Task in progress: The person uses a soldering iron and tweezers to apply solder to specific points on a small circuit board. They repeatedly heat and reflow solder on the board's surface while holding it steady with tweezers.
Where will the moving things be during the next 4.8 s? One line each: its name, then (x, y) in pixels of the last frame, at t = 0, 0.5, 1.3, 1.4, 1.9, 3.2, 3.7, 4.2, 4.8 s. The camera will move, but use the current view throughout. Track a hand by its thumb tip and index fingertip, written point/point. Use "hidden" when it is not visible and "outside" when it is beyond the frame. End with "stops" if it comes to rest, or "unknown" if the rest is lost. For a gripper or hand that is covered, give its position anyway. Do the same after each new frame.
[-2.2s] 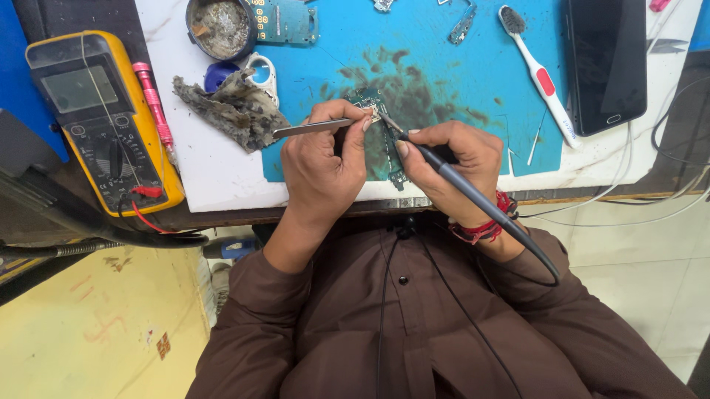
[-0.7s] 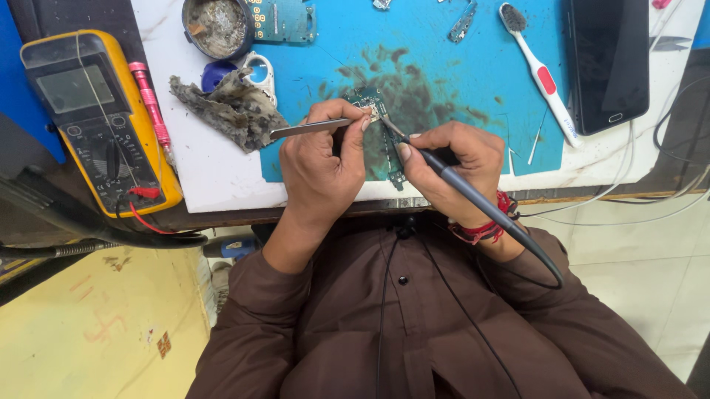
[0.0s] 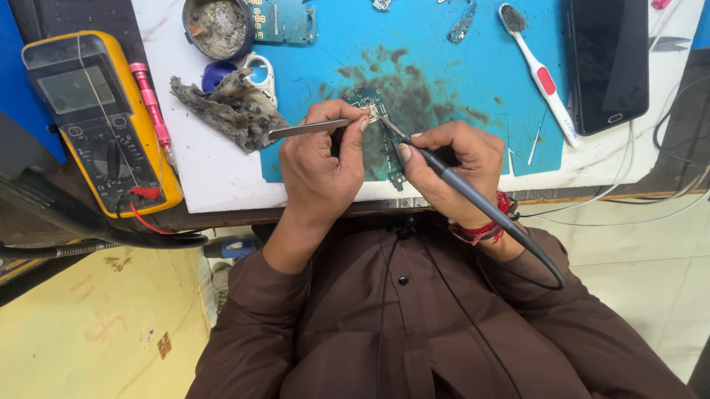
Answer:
grey soldering iron: (448, 175) (448, 176) (445, 177) (445, 177) (456, 174) (483, 159) (488, 157) (471, 151) (482, 177)
metal tweezers: (316, 127) (312, 128) (309, 128) (308, 129) (314, 125) (331, 153) (298, 143) (308, 132) (318, 138)
left hand: (364, 116)/(359, 113) (361, 115)/(354, 111) (359, 115)/(352, 111) (359, 114)/(351, 110) (363, 117)/(357, 116) (384, 157)/(376, 148) (341, 131)/(342, 116) (321, 118)/(320, 79) (348, 119)/(334, 86)
right hand: (406, 146)/(420, 141) (406, 146)/(418, 141) (402, 148)/(413, 139) (402, 147)/(413, 141) (416, 142)/(427, 136) (438, 136)/(452, 121) (462, 126)/(460, 101) (440, 114)/(452, 112) (435, 152)/(441, 136)

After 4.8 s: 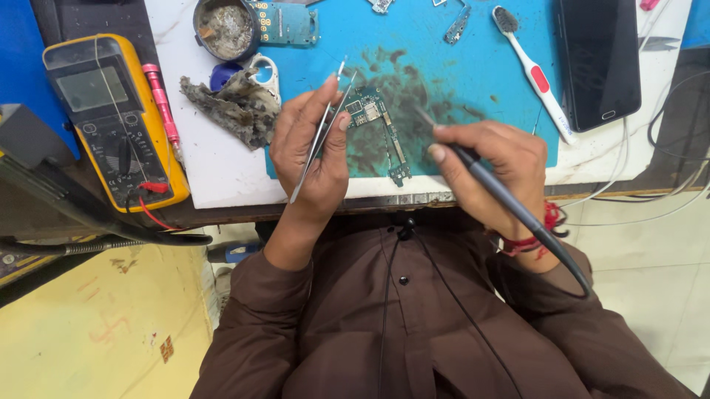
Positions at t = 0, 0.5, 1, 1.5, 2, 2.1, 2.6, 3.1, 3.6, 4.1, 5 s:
grey soldering iron: (480, 173) (513, 157) (452, 163) (448, 162) (446, 166) stops
left hand: (349, 115)/(335, 82) (352, 112)/(344, 102) (349, 112)/(337, 108) stops
right hand: (435, 148)/(440, 132) (467, 120)/(464, 130) (411, 136)/(424, 130) (406, 137)/(419, 131) (404, 138)/(415, 133) (405, 137)/(417, 132) (404, 137)/(415, 130) (403, 136)/(415, 130) (403, 137)/(414, 131) (402, 137)/(414, 130) (403, 140)/(417, 136)

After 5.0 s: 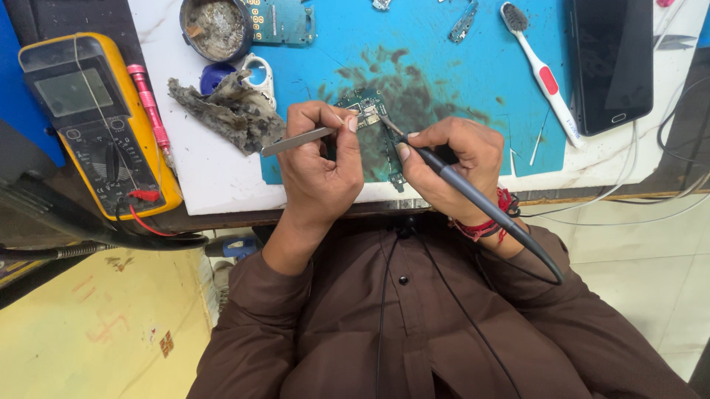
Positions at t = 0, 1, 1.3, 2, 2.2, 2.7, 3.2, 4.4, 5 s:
grey soldering iron: (447, 174) (451, 176) (454, 175) (449, 173) (448, 172) (446, 170) (445, 169) (453, 175) (461, 160)
small green L-shaped circuit board: (377, 120) (377, 119) (376, 120) (378, 119) (377, 119) (379, 118) (380, 119) (383, 121) (385, 144)
left hand: (351, 118)/(334, 119) (351, 118)/(334, 119) (351, 118)/(334, 119) (350, 118)/(333, 119) (351, 119)/(334, 120) (351, 118)/(334, 121) (351, 118)/(334, 120) (351, 116)/(335, 119) (357, 123)/(341, 105)
right hand: (404, 145)/(418, 141) (409, 148)/(421, 145) (410, 145)/(424, 142) (406, 145)/(420, 142) (405, 144)/(419, 141) (404, 141)/(416, 136) (404, 141)/(415, 134) (411, 145)/(424, 143) (423, 132)/(432, 121)

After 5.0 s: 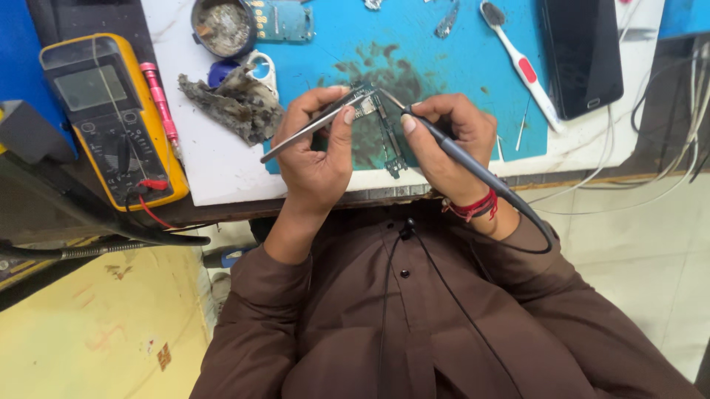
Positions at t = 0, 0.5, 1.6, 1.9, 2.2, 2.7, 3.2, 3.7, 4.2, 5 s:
grey soldering iron: (447, 145) (442, 241) (432, 209) (443, 198) (444, 187) (437, 202) (445, 163) (440, 193) (439, 206) (473, 158)
metal tweezers: (315, 125) (335, 224) (380, 145) (387, 123) (388, 112) (386, 127) (389, 74) (388, 125) (301, 178) (302, 164)
small green L-shaped circuit board: (372, 111) (357, 234) (357, 234) (357, 234) (357, 234) (357, 234) (357, 234) (357, 234) (357, 234) (363, 169)
left hand: (349, 110)/(334, 94) (363, 213)/(353, 207) (272, 296)/(276, 298) (295, 298)/(298, 299) (305, 291)/(308, 292) (302, 272)/(306, 274) (289, 280)/(291, 283) (328, 253)/(328, 235) (347, 181)/(344, 168) (337, 156)/(327, 150)
right hand: (411, 120)/(419, 110) (407, 222)/(411, 203) (391, 178)/(400, 161) (401, 165)/(412, 143) (402, 157)/(413, 135) (399, 174)/(408, 152) (404, 133)/(413, 110) (406, 160)/(415, 151) (403, 167)/(412, 160) (440, 127)/(457, 108)

